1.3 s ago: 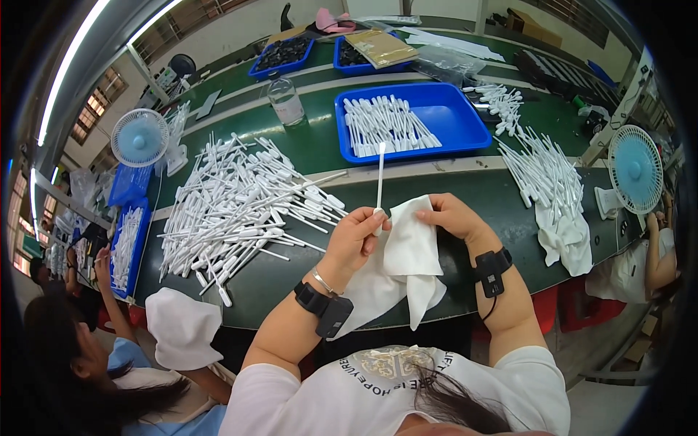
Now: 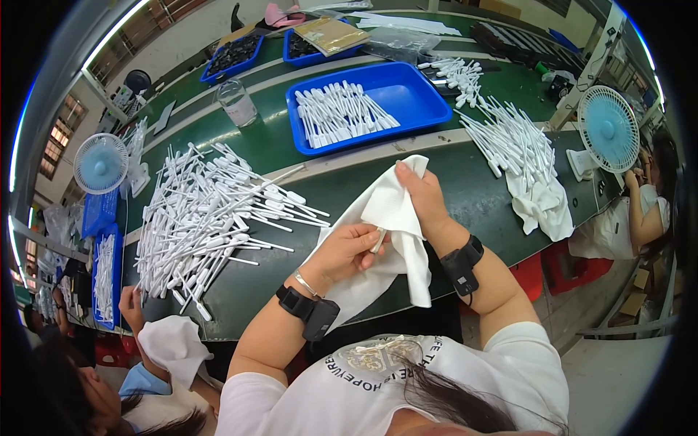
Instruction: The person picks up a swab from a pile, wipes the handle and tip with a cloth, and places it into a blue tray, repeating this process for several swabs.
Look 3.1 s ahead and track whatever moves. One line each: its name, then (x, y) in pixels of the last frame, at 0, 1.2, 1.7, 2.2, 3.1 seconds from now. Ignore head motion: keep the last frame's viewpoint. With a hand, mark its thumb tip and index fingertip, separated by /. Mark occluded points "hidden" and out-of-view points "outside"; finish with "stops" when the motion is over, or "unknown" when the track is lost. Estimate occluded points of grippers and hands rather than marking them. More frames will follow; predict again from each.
white plastic swab: (381, 238) (329, 201) (333, 215) (380, 124) hidden
white wiping cloth: (387, 227) (369, 252) (369, 258) (361, 249) (357, 254)
left hand: (375, 232)/(386, 235) (319, 195)/(332, 196) (325, 215)/(333, 211) (369, 131)/(384, 125) (283, 142)/(282, 143)
right hand: (396, 171)/(389, 180) (366, 210)/(361, 207) (361, 206)/(354, 212) (367, 184)/(361, 188) (364, 193)/(359, 194)

